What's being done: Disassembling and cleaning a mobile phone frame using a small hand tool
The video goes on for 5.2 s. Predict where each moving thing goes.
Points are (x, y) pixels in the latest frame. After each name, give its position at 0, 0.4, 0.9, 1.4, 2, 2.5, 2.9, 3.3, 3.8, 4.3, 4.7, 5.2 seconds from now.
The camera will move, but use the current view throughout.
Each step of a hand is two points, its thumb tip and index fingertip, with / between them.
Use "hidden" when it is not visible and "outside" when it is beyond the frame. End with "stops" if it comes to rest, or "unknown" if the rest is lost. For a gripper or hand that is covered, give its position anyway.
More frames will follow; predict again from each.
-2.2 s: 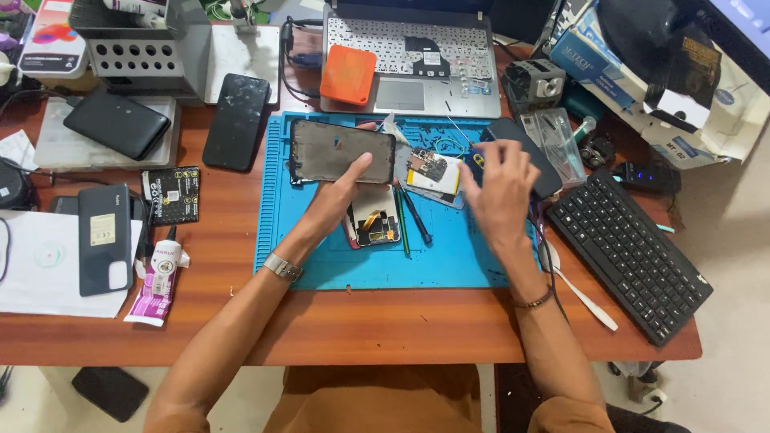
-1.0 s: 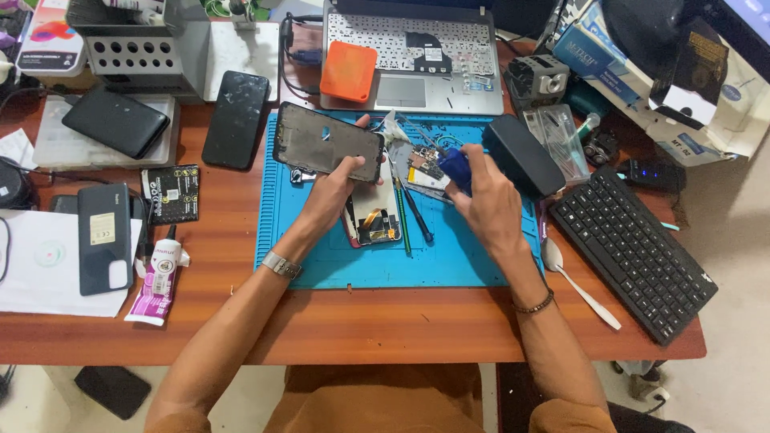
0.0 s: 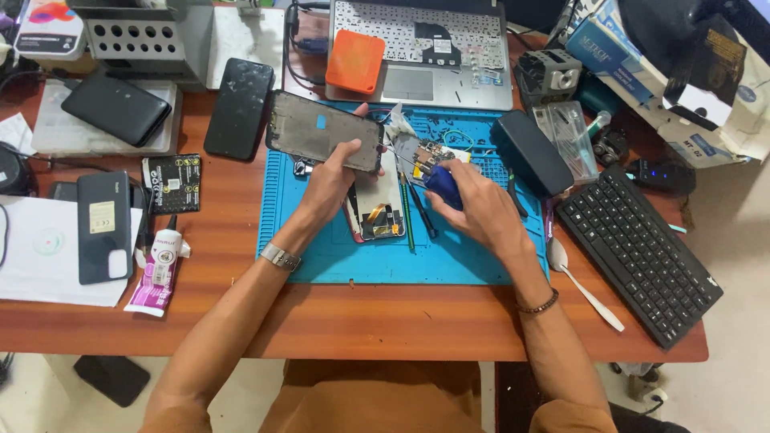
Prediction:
left hand: (364, 129)/(371, 136) (361, 129)/(383, 146) (361, 140)/(375, 151) (361, 142)/(377, 152) (355, 131)/(378, 147) (363, 133)/(375, 146) (362, 134)/(373, 147) (361, 132)/(373, 151) (364, 140)/(371, 154) (374, 153)/(383, 168) (362, 150)/(367, 150) (360, 149)/(364, 138)
right hand: (430, 194)/(440, 170) (429, 198)/(436, 170) (429, 197)/(435, 171) (431, 198)/(436, 171) (434, 201)/(438, 175) (436, 198)/(440, 178) (433, 204)/(438, 182) (434, 209)/(440, 188) (436, 199)/(442, 173) stops

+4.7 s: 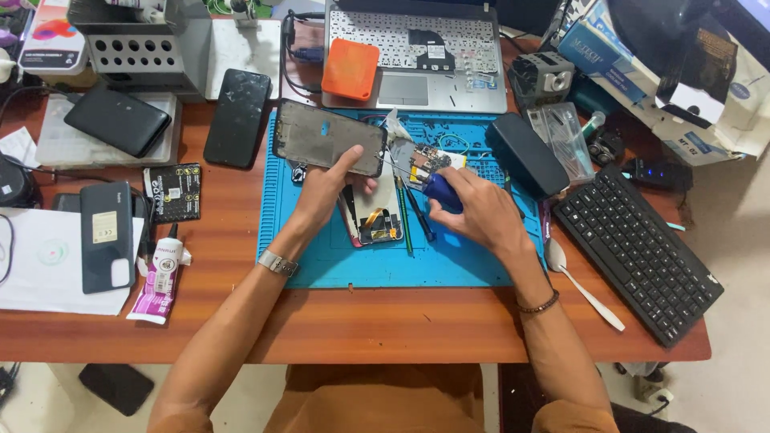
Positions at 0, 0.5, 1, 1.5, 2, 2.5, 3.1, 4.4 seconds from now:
left hand: (358, 157)/(364, 156) (356, 156)/(361, 145) (358, 154)/(366, 147) (359, 155)/(365, 151) (354, 154)/(357, 144) (352, 150)/(362, 149) (348, 146)/(358, 146) (348, 144)/(371, 141)

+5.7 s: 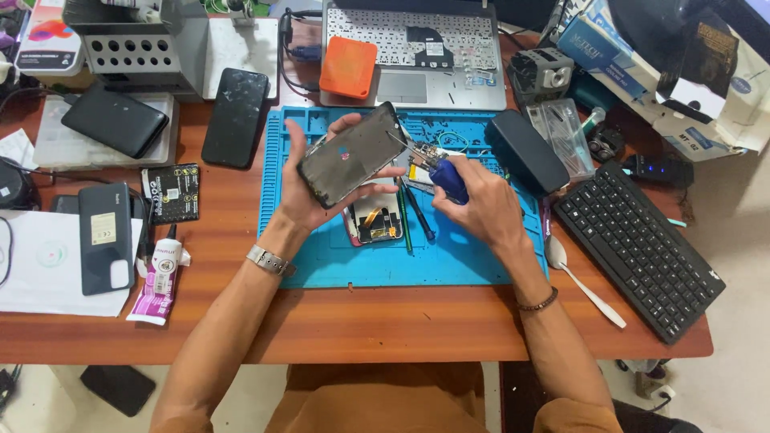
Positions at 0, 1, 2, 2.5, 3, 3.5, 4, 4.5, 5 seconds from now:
dark phone frame: (351, 154) (336, 174) stops
blue hand tool with thin metal shaft: (449, 180) (439, 189) (441, 188) (453, 187) (454, 189) (452, 193) (449, 197) (448, 189) (447, 189)
left hand: (281, 124)/(358, 113) (333, 130)/(383, 142) (337, 131)/(385, 147) (329, 135)/(380, 143) (334, 135)/(377, 145) (332, 130)/(378, 144) (333, 135)/(374, 146) stops
right hand: (435, 190)/(446, 163) (426, 198)/(432, 171) (429, 200)/(434, 171) (441, 196)/(445, 172) (440, 201)/(446, 182) (440, 206)/(445, 188) (436, 208)/(441, 190) (436, 202)/(439, 175) (435, 202)/(437, 175)

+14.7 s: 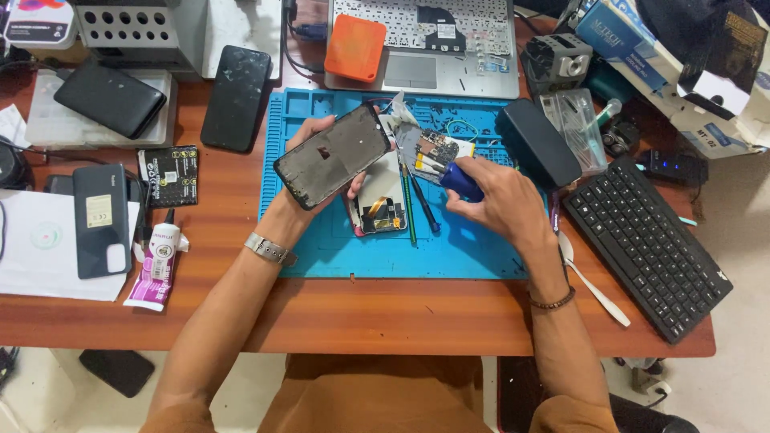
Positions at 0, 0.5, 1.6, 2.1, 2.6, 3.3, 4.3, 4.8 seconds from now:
dark phone frame: (332, 156) (334, 158) (334, 159) (335, 160) (334, 159) (347, 148) stops
blue hand tool with thin metal shaft: (462, 182) (462, 184) (453, 191) (448, 196) (443, 198) (450, 184) stops
right hand: (445, 193)/(453, 170) (447, 194)/(453, 172) (441, 202)/(444, 183) (436, 205)/(438, 184) (427, 208)/(432, 184) (436, 197)/(439, 167) stops

